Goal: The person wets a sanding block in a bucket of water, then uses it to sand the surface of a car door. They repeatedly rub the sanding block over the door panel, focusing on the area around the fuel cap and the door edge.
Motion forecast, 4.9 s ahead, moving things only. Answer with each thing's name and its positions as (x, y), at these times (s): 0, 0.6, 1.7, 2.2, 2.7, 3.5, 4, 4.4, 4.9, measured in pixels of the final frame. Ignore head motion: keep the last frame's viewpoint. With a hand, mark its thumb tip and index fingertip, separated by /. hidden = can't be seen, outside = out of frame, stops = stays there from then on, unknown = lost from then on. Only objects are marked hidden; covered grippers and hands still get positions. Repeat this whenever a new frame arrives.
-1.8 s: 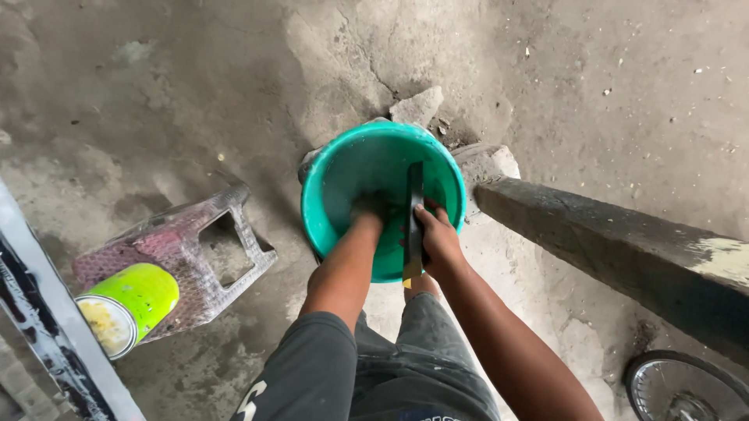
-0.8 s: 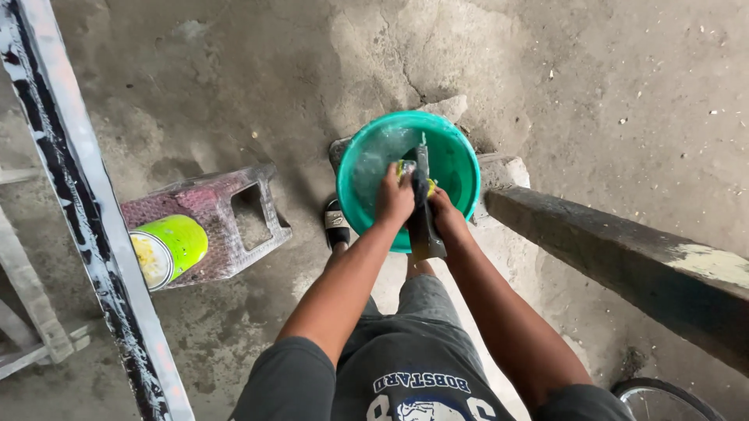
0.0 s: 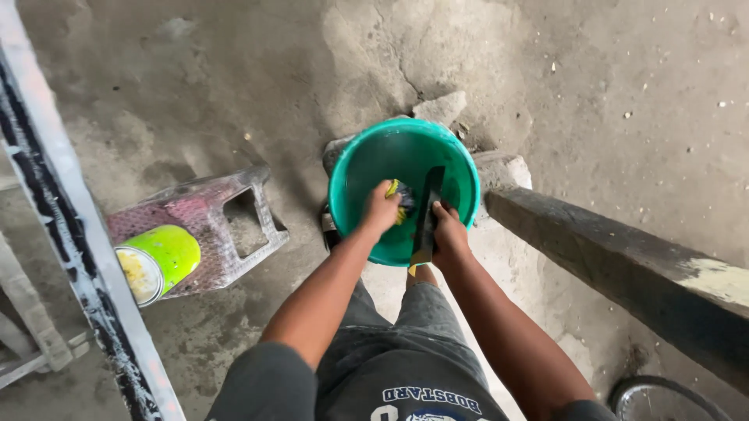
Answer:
long dark sanding block with yellow sandpaper: (427, 218) (435, 265) (403, 371) outside outside (112, 399) outside outside outside
yellow and dark blue rag: (399, 200) (418, 207) (372, 412) outside outside outside outside outside outside
left hand: (397, 197)/(393, 189) (430, 199)/(412, 195) outside/(372, 396) outside outside outside outside outside outside
right hand: (437, 203)/(435, 199) (447, 247)/(429, 244) (397, 375)/(394, 346) outside/(241, 418) outside (106, 402)/(97, 387) outside outside outside

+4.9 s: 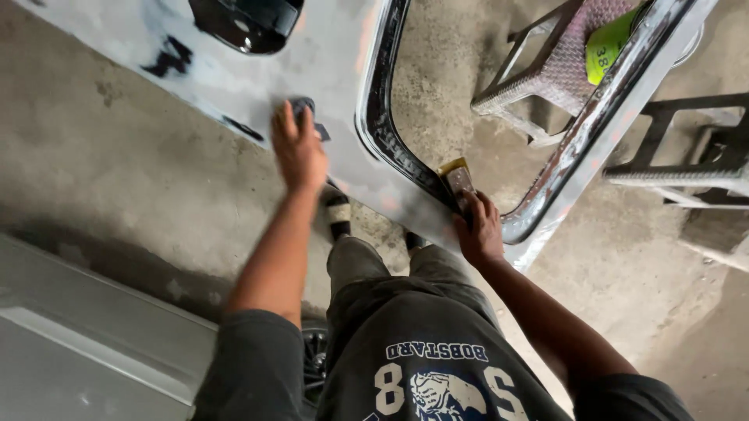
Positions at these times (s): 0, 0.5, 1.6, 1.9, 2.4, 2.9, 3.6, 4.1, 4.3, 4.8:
long dark sanding block with yellow sandpaper: (466, 199) (501, 230) (345, 210) (396, 154) (390, 161) (386, 222) (421, 211) (406, 200) (434, 135) (417, 190)
yellow and dark blue rag: (303, 120) (355, 161) (266, 134) (267, 136) (270, 145) (302, 177) (309, 199) (317, 176) stops
left hand: (314, 133)/(305, 107) (363, 167)/(366, 152) (277, 154)/(275, 127) (278, 159)/(276, 131) (282, 166)/(278, 138) (300, 212)/(312, 182) (302, 219)/(318, 206) (324, 196)/(332, 180) (326, 198)/(334, 178) (321, 205)/(333, 185)
right hand: (457, 220)/(468, 191) (482, 240)/(506, 221) (358, 220)/(343, 193) (378, 168)/(377, 135) (384, 171)/(378, 148) (378, 237)/(367, 215) (402, 216)/(419, 188) (393, 213)/(393, 185) (412, 143)/(422, 111) (402, 198)/(409, 169)

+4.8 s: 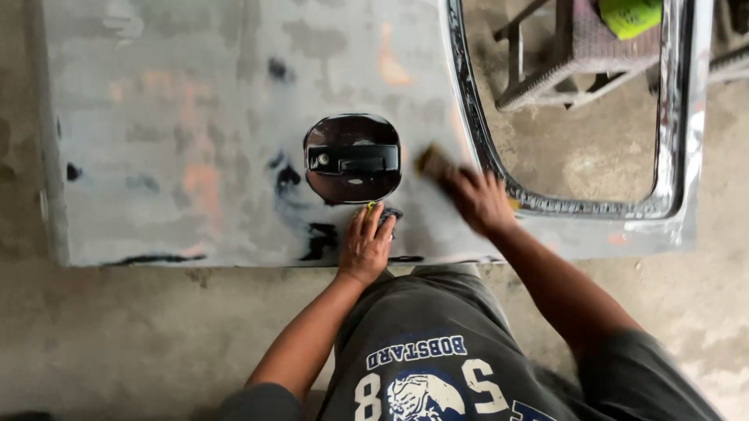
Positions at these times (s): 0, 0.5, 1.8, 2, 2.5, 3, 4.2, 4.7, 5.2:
long dark sanding block with yellow sandpaper: (465, 187) (447, 235) (463, 227) (465, 165) (470, 224) (444, 170) (450, 199) (461, 144) (465, 222)
yellow and dark blue rag: (379, 216) (365, 209) (382, 206) (382, 207) (378, 208) (339, 204) (357, 205) (362, 205) (370, 208)
left hand: (388, 237)/(391, 216) (380, 223)/(379, 205) (389, 224)/(391, 205) (391, 224)/(392, 206) (388, 226)/(389, 205) (354, 218)/(346, 196) (368, 222)/(365, 200) (375, 222)/(373, 200) (380, 223)/(380, 203)
right hand: (454, 200)/(449, 173) (446, 246)/(429, 224) (466, 234)/(446, 219) (456, 176)/(449, 150) (470, 242)/(450, 225) (438, 186)/(429, 151) (442, 214)/(434, 187) (450, 157)/(446, 126) (460, 236)/(445, 215)

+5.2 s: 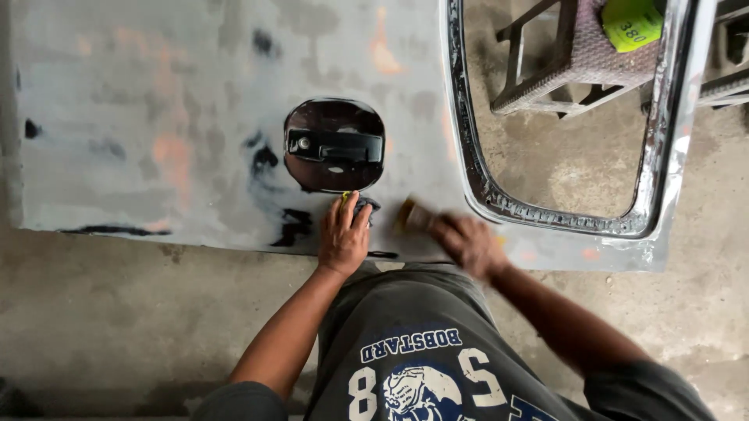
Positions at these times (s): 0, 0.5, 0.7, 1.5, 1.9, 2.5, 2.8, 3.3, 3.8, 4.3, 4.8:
long dark sanding block with yellow sandpaper: (452, 232) (425, 192) (448, 239) (454, 222) (426, 155) (444, 130) (446, 247) (428, 139) (455, 204) (448, 243) (435, 145)
yellow and dark blue rag: (357, 208) (357, 205) (358, 209) (360, 207) (359, 206) (371, 206) (368, 204) (371, 209) (373, 215) stops
left hand: (366, 225)/(368, 205) (365, 224)/(367, 205) (366, 225)/(369, 205) (368, 226)/(371, 207) (367, 224)/(369, 207) (376, 225)/(380, 207) (374, 221)/(380, 202) (378, 227)/(382, 210) (379, 232)/(384, 217) stops
right hand: (446, 246)/(433, 223) (414, 203)/(405, 180) (449, 257)/(432, 231) (444, 233)/(436, 208) (417, 165)/(412, 134) (429, 142)/(436, 107) (444, 259)/(434, 231) (417, 150)/(419, 115) (441, 212)/(440, 182) (440, 257)/(433, 229) (425, 157)/(424, 123)

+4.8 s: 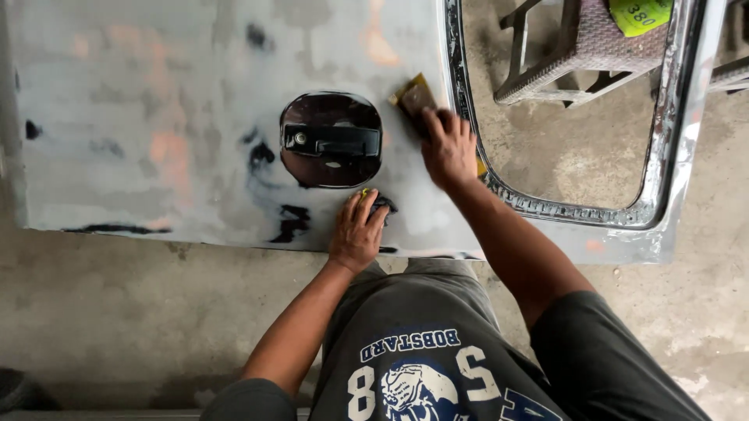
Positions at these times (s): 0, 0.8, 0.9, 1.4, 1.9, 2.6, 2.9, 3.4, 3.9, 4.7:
long dark sanding block with yellow sandpaper: (438, 131) (366, 230) (396, 224) (363, 257) (460, 252) (454, 258) (379, 266) (426, 265) (480, 261) (381, 230)
yellow and dark blue rag: (374, 205) (285, 198) (284, 199) (297, 203) (307, 212) (305, 209) (306, 211) (305, 205) (311, 209) (339, 209)
left hand: (380, 224)/(384, 207) (299, 208)/(290, 190) (299, 208)/(290, 191) (311, 219)/(308, 197) (315, 229)/(316, 211) (317, 225)/(315, 203) (317, 227)/(316, 204) (316, 223)/(315, 202) (325, 226)/(323, 205) (351, 231)/(353, 210)
right hand: (428, 143)/(427, 109) (363, 249)/(343, 224) (402, 235)/(374, 215) (363, 262)/(347, 239) (456, 255)/(467, 230) (449, 258)/(457, 235) (365, 293)/(359, 252) (423, 270)/(424, 247) (470, 258)/(493, 238) (380, 243)/(383, 209)

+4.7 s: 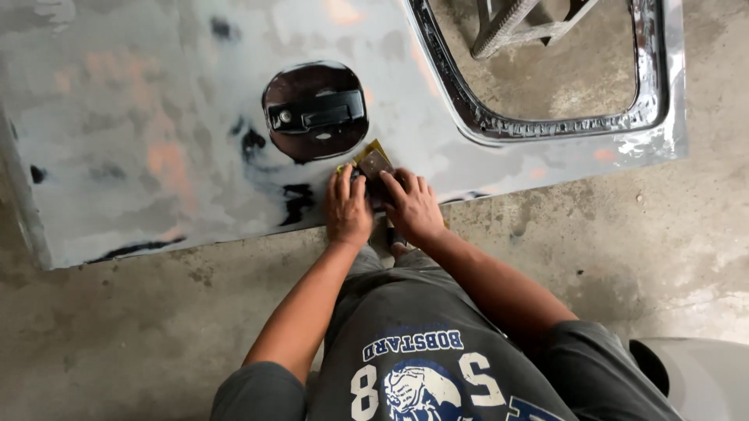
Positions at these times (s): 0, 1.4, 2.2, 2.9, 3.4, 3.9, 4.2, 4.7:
long dark sanding block with yellow sandpaper: (396, 189) (451, 162) (408, 180) (406, 192) (449, 186) (398, 202) (397, 191) (420, 191)
yellow and dark blue rag: (351, 178) (326, 190) (267, 201) (272, 206) (274, 208) stops
left hand: (367, 198)/(364, 176) (341, 207)/(334, 185) (284, 215)/(272, 195) (285, 226)/(280, 204) (287, 227)/(281, 204) (288, 229)/(282, 206) (288, 226)/(280, 204) (292, 221)/(284, 200)
right hand: (398, 203)/(393, 167) (433, 172)/(443, 137) (398, 183)/(402, 158) (399, 193)/(405, 168) (433, 187)/(448, 161) (393, 205)/(392, 182) (386, 194)/(390, 171) (407, 194)/(419, 164)

